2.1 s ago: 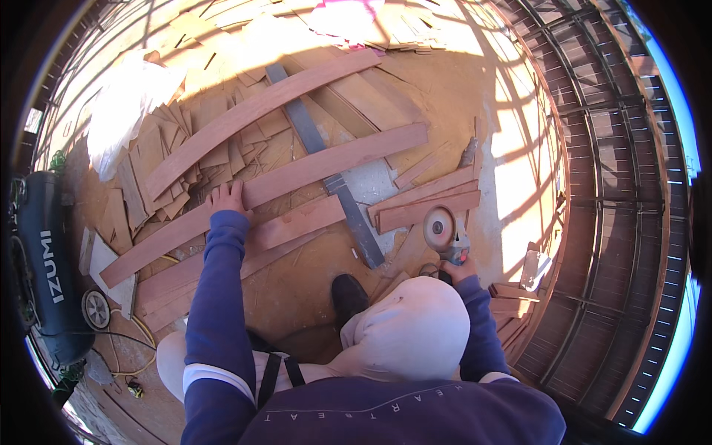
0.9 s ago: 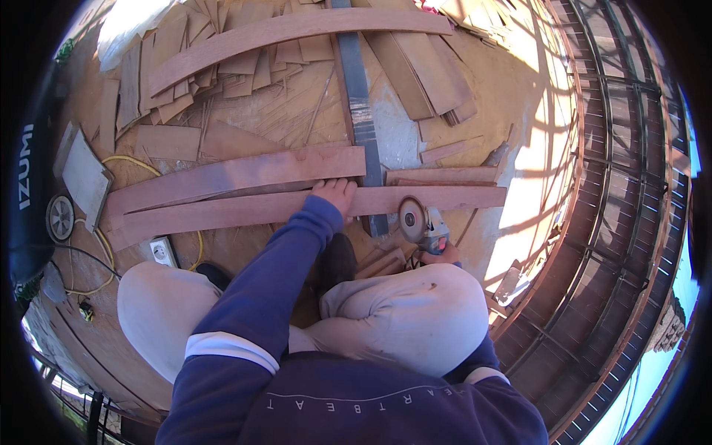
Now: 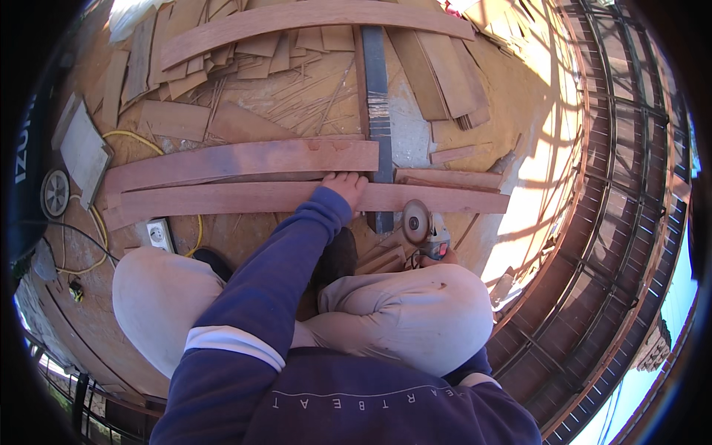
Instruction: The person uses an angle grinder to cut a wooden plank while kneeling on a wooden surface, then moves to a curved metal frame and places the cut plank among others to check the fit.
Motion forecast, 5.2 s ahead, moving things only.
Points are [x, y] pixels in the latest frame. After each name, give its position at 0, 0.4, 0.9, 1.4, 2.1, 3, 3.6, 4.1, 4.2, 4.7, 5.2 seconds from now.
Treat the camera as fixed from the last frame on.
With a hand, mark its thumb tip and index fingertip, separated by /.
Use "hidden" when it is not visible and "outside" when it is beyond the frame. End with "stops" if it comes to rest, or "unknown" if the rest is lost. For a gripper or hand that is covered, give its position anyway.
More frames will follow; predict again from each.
angle grinder: [428, 231] [428, 231] [431, 222] [433, 214] [432, 221] [433, 210] [431, 219] [447, 222] [456, 222] [455, 195] [430, 188]
long reddish wooden plank: [306, 197] [305, 196] [306, 196] [304, 196] [301, 196] [301, 195] [298, 197] [260, 195] [259, 193] [234, 151] [234, 151]
left hand: [355, 213]/[360, 185] [356, 212]/[360, 184] [356, 213]/[360, 185] [358, 213]/[361, 185] [358, 212]/[362, 186] [358, 212]/[363, 185] [359, 212]/[364, 185] [355, 211]/[361, 183] [353, 205]/[361, 174] [403, 230]/[389, 208] [402, 251]/[398, 227]
right hand: [420, 258]/[430, 250] [421, 258]/[431, 248] [420, 250]/[433, 243] [422, 242]/[433, 234] [423, 248]/[436, 241] [423, 239]/[432, 232] [423, 246]/[436, 239] [433, 250]/[440, 244] [439, 245]/[443, 241] [460, 200]/[441, 200] [430, 198]/[413, 185]

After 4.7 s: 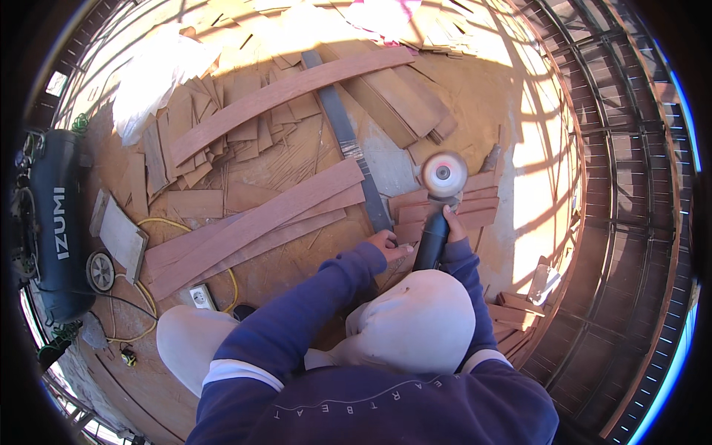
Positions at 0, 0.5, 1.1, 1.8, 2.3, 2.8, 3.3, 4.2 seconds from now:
angle grinder: [439, 204] [416, 205] [498, 240] [500, 270] [512, 267] [512, 267] [512, 267] hidden
bundle of short wooden planks: [458, 207] [458, 207] [458, 207] [458, 207] [458, 207] [444, 220] [451, 223] hidden
left hand: [406, 250]/[392, 236] [414, 270]/[406, 250] [369, 225]/[366, 202] [328, 220]/[325, 208] [325, 219]/[321, 209] [320, 208]/[316, 199] [311, 198]/[308, 192] unknown
right hand: [448, 207]/[434, 213] [421, 214]/[406, 208] [480, 240]/[480, 247] [484, 265]/[483, 276] [479, 254]/[502, 257] [427, 228]/[419, 208] [430, 239]/[426, 221] unknown

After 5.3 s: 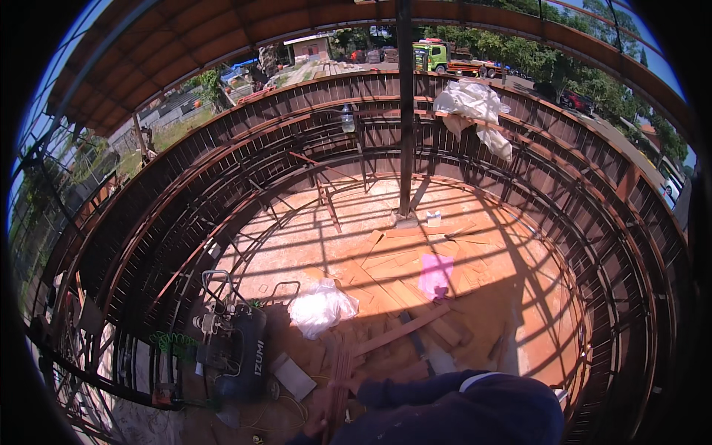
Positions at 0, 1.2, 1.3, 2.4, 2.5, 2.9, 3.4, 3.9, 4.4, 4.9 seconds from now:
bundle of short wooden planks: [334, 395] [313, 414] [313, 418] outside outside hidden hidden hidden hidden hidden
left hand: [329, 427]/[329, 415] [341, 444]/outside outside outside outside unknown
right hand: [330, 383]/[330, 381] [313, 371]/[307, 367] [304, 372]/[297, 367] outside outside outside unknown

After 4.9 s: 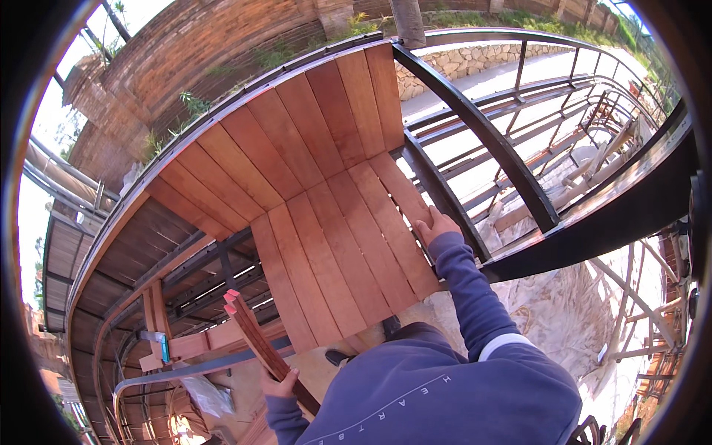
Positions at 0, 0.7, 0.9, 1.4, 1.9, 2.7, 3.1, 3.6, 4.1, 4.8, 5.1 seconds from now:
bundle of short wooden planks: [269, 356] [273, 349] [273, 349] [238, 337] [234, 329] [215, 372] [197, 360] [191, 349] [196, 339] [188, 338] [187, 339]
short wooden plank: [406, 204] [404, 203] [404, 203] [417, 214] stops
short wooden plank: hidden hidden hidden hidden hidden [282, 272] [226, 309] [239, 313] [248, 300] stops
left hand: [295, 372]/[277, 360] [302, 368]/[282, 354] [301, 367]/[283, 354] [263, 353]/[243, 330] [233, 336]/[236, 306] [233, 377]/[218, 372] [212, 372]/[202, 361] [201, 356]/[195, 346] [206, 349]/[202, 335] [198, 349]/[192, 337] [198, 348]/[191, 337]
right hand: [419, 223]/[434, 207] [418, 222]/[429, 210] [418, 221]/[428, 209] [339, 346]/[330, 314] [318, 366]/[310, 323] [341, 337]/[333, 319] [281, 348]/[262, 346] [287, 364]/[299, 335] [280, 351]/[297, 331] [276, 343]/[289, 325] [274, 341]/[281, 327]

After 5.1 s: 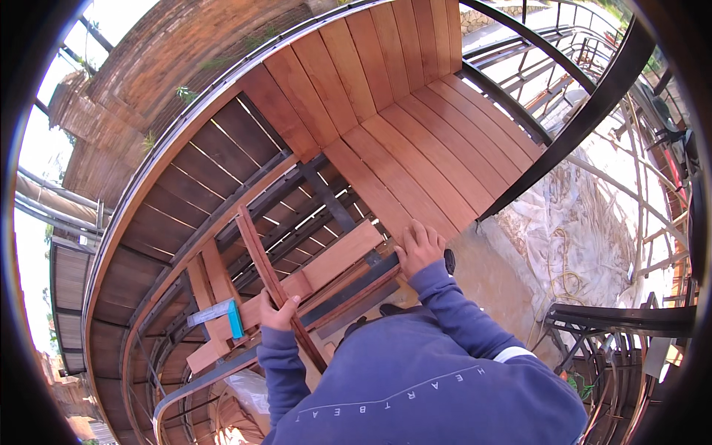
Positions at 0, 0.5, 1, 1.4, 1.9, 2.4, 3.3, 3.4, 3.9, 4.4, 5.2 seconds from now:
bundle of short wooden planks: [275, 289] [277, 297] [291, 301] [296, 298] [301, 293] [290, 290] [296, 355] [296, 357] [296, 359] [291, 357] [252, 325]
long pale wooden plank: [286, 294] [286, 294] [286, 294] [286, 294] [286, 294] [286, 294] [263, 313] [267, 309] [271, 311] [269, 317] [278, 316]
left hand: [293, 297]/[279, 287] [298, 303]/[283, 292] [312, 309]/[295, 299] [318, 308]/[299, 296] [323, 304]/[304, 291] [315, 302]/[295, 291] [322, 360]/[305, 365] [319, 360]/[303, 363] [316, 360]/[298, 359] [314, 360]/[297, 362] [273, 332]/[262, 318]
right hand: [399, 250]/[408, 228] [428, 265]/[428, 270] [422, 256]/[421, 262] [421, 256]/[419, 264] [419, 255]/[418, 265] [416, 276]/[419, 281] [357, 262]/[335, 239] [357, 264]/[337, 241] [354, 272]/[335, 250] [358, 285]/[341, 260] [346, 351]/[325, 312]

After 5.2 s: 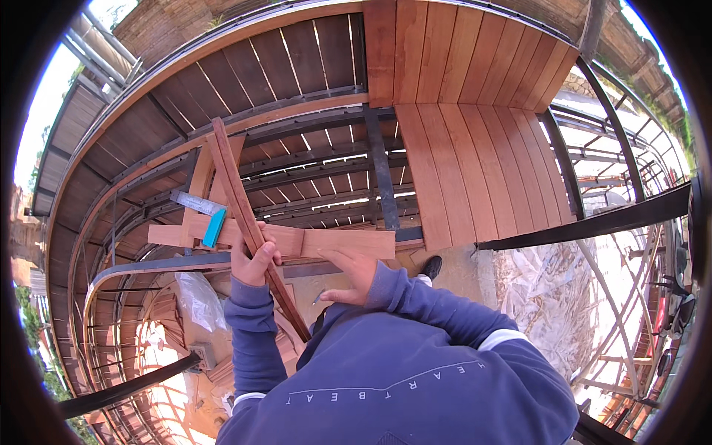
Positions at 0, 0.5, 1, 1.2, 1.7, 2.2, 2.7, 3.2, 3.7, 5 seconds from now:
bundle of short wooden planks: [249, 228] [326, 182] [355, 185] [355, 175] [208, 293] [161, 295] [156, 282] [161, 328] [166, 339] [184, 307]
try square with turquoise handle: [210, 218] [210, 218] [210, 218] [210, 218] [210, 218] [227, 213] [202, 271] [194, 313] [197, 321] [213, 310]
small tan ring-shaped item: hidden hidden hidden hidden hidden hidden [203, 210] [203, 210] [212, 199] [455, 187]
left hand: [269, 244]/[262, 226] [345, 195]/[338, 177] [349, 245]/[338, 214] [319, 272]/[311, 250] [228, 300]/[220, 275] [177, 302]/[171, 284] [168, 297]/[167, 269] [166, 331]/[163, 315] [164, 341]/[163, 326] [187, 308]/[189, 298]
right hand: [328, 297]/[326, 250] [366, 295]/[366, 248] [376, 280]/[374, 243] [380, 276]/[382, 237] [283, 323]/[275, 287] [235, 204]/[243, 195] [205, 263]/[208, 256] [265, 254]/[258, 216] [223, 209]/[219, 200] [454, 189]/[462, 188]

